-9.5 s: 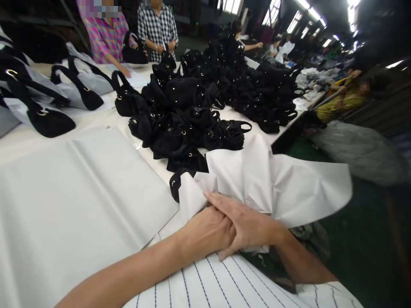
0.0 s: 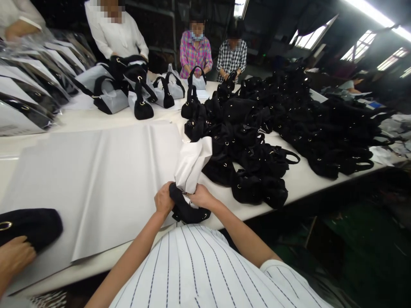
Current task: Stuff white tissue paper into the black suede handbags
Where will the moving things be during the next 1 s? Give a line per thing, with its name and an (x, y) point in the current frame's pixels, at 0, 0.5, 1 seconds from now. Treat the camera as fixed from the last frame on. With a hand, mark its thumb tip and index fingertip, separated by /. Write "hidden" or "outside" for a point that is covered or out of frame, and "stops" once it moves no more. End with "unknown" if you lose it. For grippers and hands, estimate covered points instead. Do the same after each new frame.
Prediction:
white tissue paper sheet: (191, 167) (192, 176) (192, 186)
left hand: (174, 189)/(174, 185) (174, 188)/(176, 187) (174, 198)/(176, 188)

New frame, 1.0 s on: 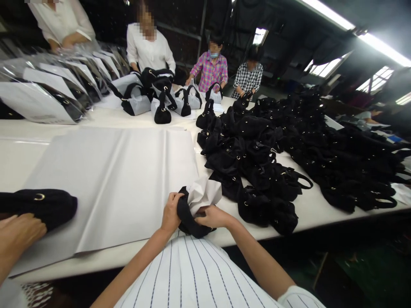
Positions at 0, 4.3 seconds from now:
black suede handbag: (194, 218) (201, 211)
left hand: (183, 205)/(186, 195) (193, 201)/(185, 195)

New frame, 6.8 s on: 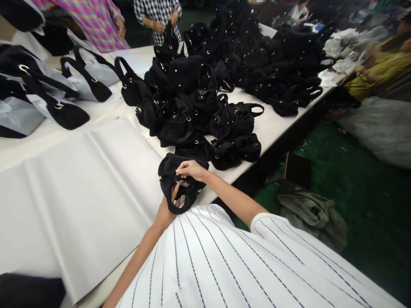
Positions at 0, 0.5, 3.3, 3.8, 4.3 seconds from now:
black suede handbag: (182, 181) (183, 169) (179, 185) (176, 184) (175, 187)
left hand: (179, 199)/(180, 184) (190, 181)/(192, 170) (170, 192)/(172, 188) (169, 193)/(170, 187) (166, 186)/(160, 178)
right hand: (176, 171)/(179, 170) (193, 171)/(194, 159) (175, 176)/(174, 176) unknown

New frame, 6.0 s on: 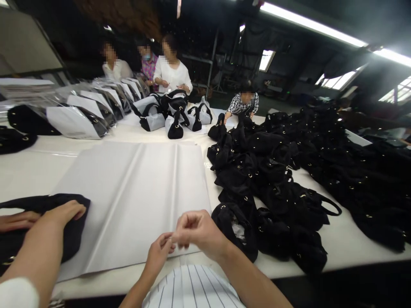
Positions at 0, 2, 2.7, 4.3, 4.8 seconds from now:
white tissue paper sheet: hidden (144, 200) (148, 210) hidden (250, 175)
right hand: (176, 237)/(182, 241) (200, 207)/(200, 206) unknown

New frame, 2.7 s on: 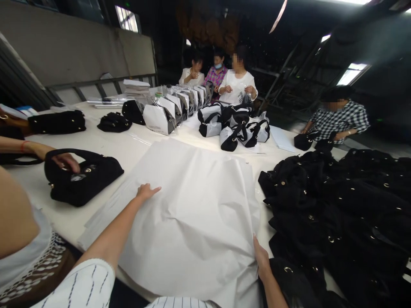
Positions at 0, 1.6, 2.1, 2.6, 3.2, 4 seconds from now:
black suede handbag: (297, 286) (297, 286) (297, 286) (297, 286) outside outside
white tissue paper sheet: (193, 218) hidden outside hidden outside outside

